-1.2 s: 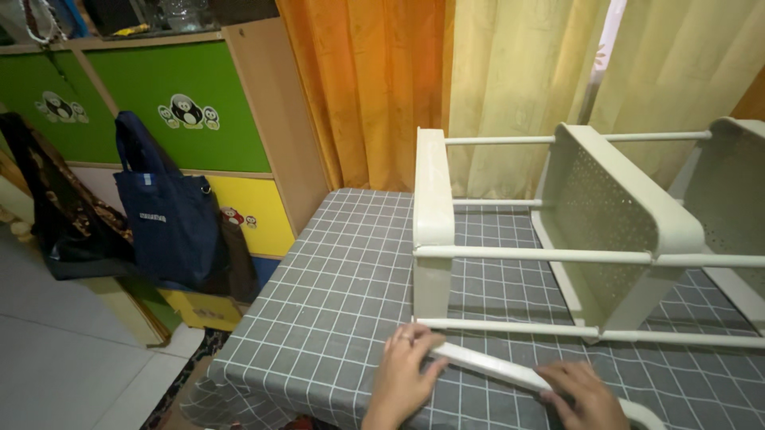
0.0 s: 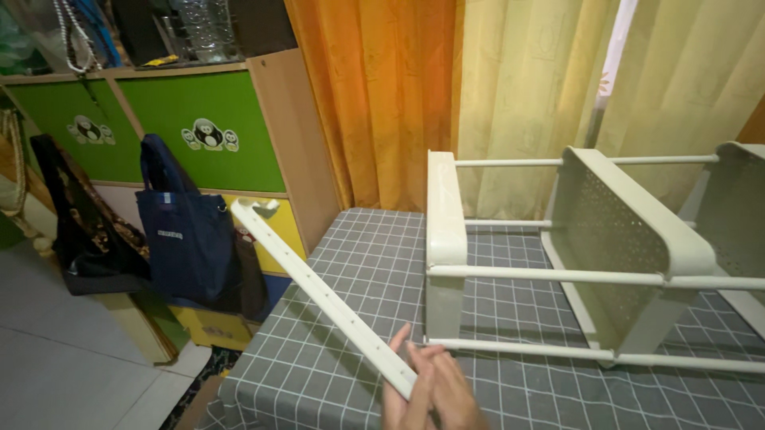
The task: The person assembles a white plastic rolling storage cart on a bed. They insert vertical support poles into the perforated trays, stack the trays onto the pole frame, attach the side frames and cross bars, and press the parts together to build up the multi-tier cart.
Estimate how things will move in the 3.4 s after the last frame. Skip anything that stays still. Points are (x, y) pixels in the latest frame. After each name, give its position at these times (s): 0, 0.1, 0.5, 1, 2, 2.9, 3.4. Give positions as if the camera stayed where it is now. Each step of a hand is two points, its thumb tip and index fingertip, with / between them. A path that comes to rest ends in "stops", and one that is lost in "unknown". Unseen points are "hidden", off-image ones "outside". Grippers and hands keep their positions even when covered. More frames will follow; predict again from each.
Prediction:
white U-shaped cart handle: (326, 299) (318, 289) (321, 233) (346, 214) (421, 217) stops
white multi-tier cart frame: (622, 248) (622, 248) (622, 248) (617, 247) (634, 263) (633, 261) (641, 262)
left hand: (427, 369)/(403, 331) (412, 365)/(393, 329) (362, 324)/(378, 315) (379, 292)/(391, 282) (445, 256)/(444, 252) (455, 243)/(461, 245) (415, 254)/(455, 257)
right hand: (420, 396)/(420, 357) (401, 386)/(394, 354) (468, 278)/(467, 256) (459, 257)/(484, 234) (506, 270)/(513, 256) (502, 272)/(509, 259) (450, 332)/(525, 270)

